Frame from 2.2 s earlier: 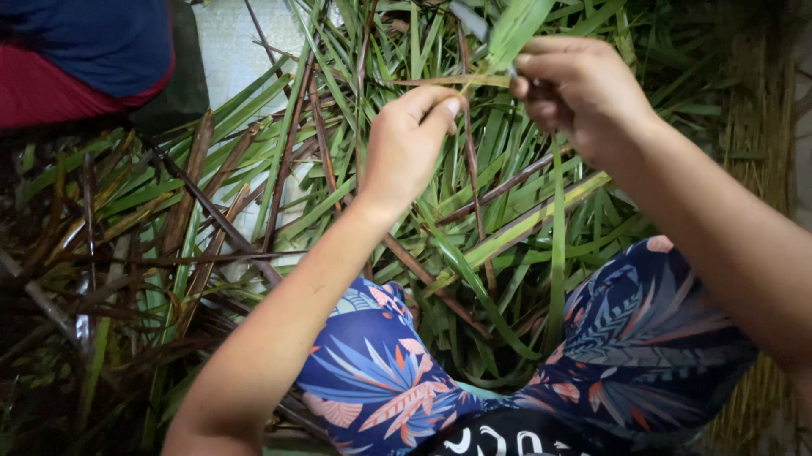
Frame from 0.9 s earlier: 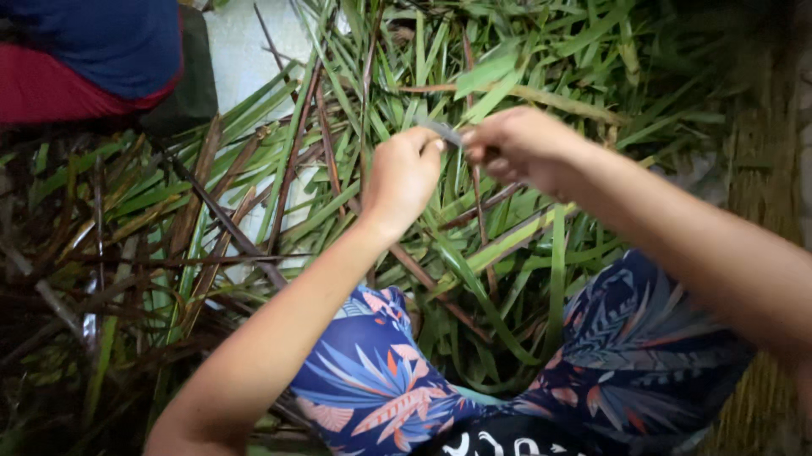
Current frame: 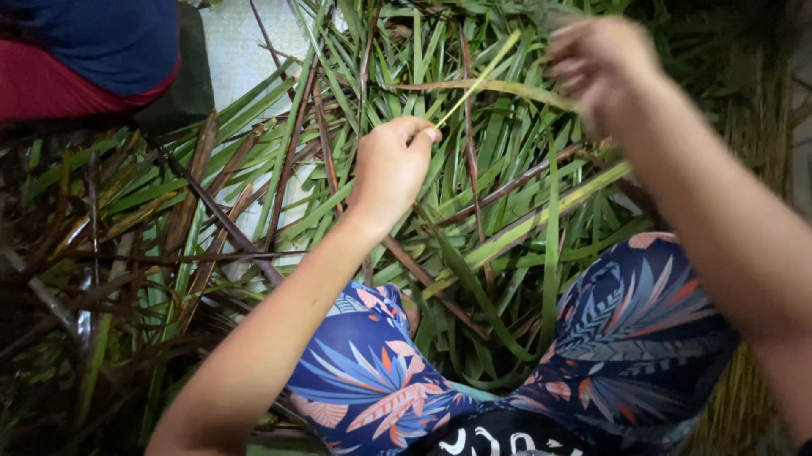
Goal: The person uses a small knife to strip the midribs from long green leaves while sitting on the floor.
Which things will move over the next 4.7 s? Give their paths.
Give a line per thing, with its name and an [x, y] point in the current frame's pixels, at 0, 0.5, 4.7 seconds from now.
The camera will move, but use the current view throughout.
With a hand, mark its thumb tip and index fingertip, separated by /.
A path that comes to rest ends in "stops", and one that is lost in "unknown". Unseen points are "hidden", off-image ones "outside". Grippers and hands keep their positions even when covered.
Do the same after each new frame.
small knife: [565, 44] [499, 102] [556, 60]
thin leaf midrib with green tip: [472, 86] [445, 66] hidden
left hand: [430, 130]/[441, 131] [413, 112]/[424, 117] [286, 444]/outside
right hand: [583, 35]/[563, 27] [497, 86]/[485, 78] [560, 78]/[556, 55]

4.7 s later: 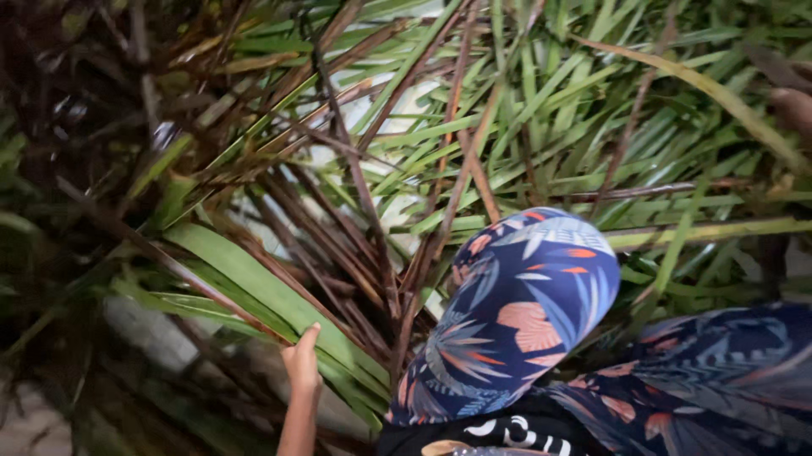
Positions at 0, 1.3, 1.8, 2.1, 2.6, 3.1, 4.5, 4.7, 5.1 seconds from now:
small knife: [780, 70] outside outside [795, 73] [799, 82] [784, 87] [808, 33] outside outside
bunch of green and brown leaves: [254, 301] outside [598, 47] [651, 18] stops
left hand: [315, 326]/[303, 343] [524, 39]/outside [451, 182]/[446, 180] [507, 177]/[486, 176] [487, 167]/[483, 166] [494, 181]/[494, 149] [610, 107]/outside [696, 77]/[747, 3] [738, 41]/[734, 54]
right hand: [773, 92]/[782, 65] outside outside [796, 91]/[786, 81] [802, 99]/[798, 87] [788, 104]/[773, 96] [801, 21]/[803, 40] [802, 36]/[803, 43] outside/[798, 45]

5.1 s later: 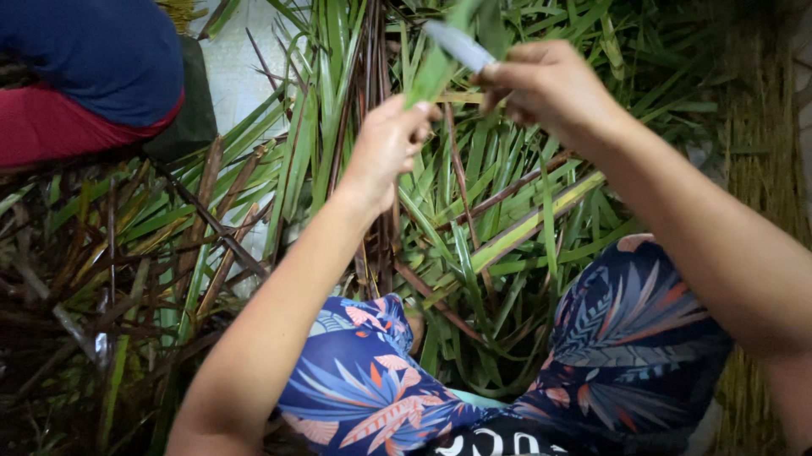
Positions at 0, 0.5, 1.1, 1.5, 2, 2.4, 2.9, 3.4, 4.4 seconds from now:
small knife: [480, 60] [477, 86] [449, 85] [577, 41] [503, 43] [481, 60] [550, 28] [495, 72] [586, 25]
long green leaf: [441, 53] [408, 60] [440, 53] [473, 56] [454, 65] [451, 82] [481, 56] [493, 10] [503, 56]
left hand: [430, 109]/[442, 112] [405, 113]/[415, 109] [443, 104]/[446, 80] [457, 119]/[469, 103] [441, 121]/[455, 114] [439, 140]/[445, 133] [451, 130]/[457, 137] [454, 102]/[453, 112] [447, 145]/[451, 136]
right hand: [486, 79]/[474, 90] [487, 98]/[471, 82] [466, 103]/[444, 70] outside/[587, 17] [509, 63]/[491, 49] [496, 81]/[491, 47] [550, 23]/outside [501, 72]/[487, 56] [585, 2]/[579, 17]

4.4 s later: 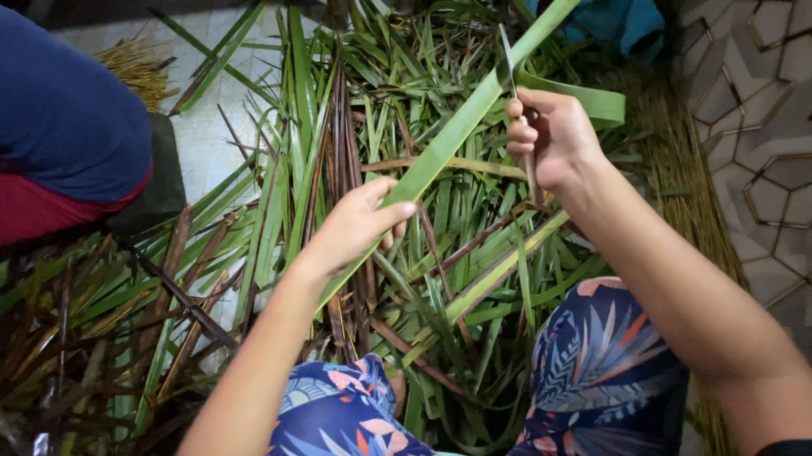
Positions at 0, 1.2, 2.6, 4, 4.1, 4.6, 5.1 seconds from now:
small knife: [519, 108] [469, 118] [401, 126] [542, 105] [546, 101] [428, 125] [404, 167]
long green leaf: [454, 133] [427, 132] [381, 166] [448, 123] [448, 120] [404, 108] [402, 97]
left hand: [413, 209]/[416, 200] [396, 190]/[403, 191] [391, 187]/[392, 202] [385, 217]/[384, 232] [376, 211]/[380, 227] [379, 178]/[391, 177] [380, 164]/[391, 148]
right hand: [516, 90]/[513, 102] [463, 105]/[457, 119] [404, 138]/[391, 131] [544, 43]/[547, 51] [545, 44]/[549, 52] [428, 134]/[430, 105] [407, 174]/[393, 133]

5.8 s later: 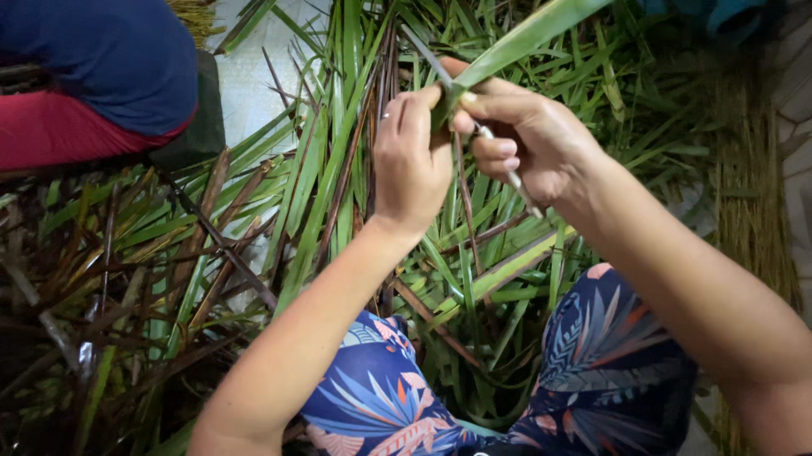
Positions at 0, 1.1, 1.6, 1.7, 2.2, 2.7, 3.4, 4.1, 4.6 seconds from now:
small knife: [462, 104] [472, 118] [488, 86] [463, 134] [548, 84] [527, 80] [504, 92] [535, 62] [479, 117]
long green leaf: [507, 51] [470, 54] [476, 65] [486, 56] [507, 81] [496, 88] [485, 95] [505, 72] [486, 107]
left hand: [443, 118]/[442, 94] [437, 124]/[430, 132] [439, 133]/[435, 143] [440, 136]/[434, 141] [454, 161]/[446, 167] [443, 159]/[451, 143] [443, 147]/[457, 148] [434, 135]/[435, 126] [444, 132]/[450, 127]
right hand: [465, 101]/[440, 69] [477, 126]/[453, 91] [498, 125]/[479, 59] [478, 148]/[447, 105] [540, 77]/[530, 51] [527, 87]/[513, 83] [504, 108]/[488, 83] [537, 79]/[520, 60] [495, 136]/[466, 93]

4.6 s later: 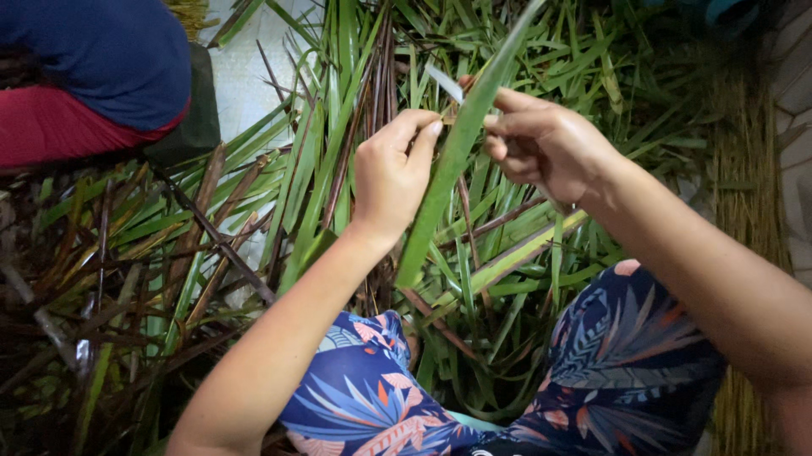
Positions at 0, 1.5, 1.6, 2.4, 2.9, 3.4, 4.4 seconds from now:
small knife: [472, 109] [560, 34] [556, 32] [521, 71] [534, 68] [496, 77] [497, 83]
long green leaf: [480, 99] [507, 65] [502, 67] [492, 74] [489, 86] [491, 82] [497, 61]
left hand: [437, 125]/[444, 120] [436, 141]/[440, 129] [436, 140]/[438, 132] [431, 133]/[439, 115] [419, 146]/[430, 131] [450, 127]/[460, 121] [436, 122]/[443, 122]
right hand: [488, 128]/[459, 84] [566, 64]/[559, 20] [560, 61]/[551, 22] [520, 83]/[510, 50] [529, 66]/[519, 35] [508, 102]/[489, 69] [505, 101]/[501, 104]

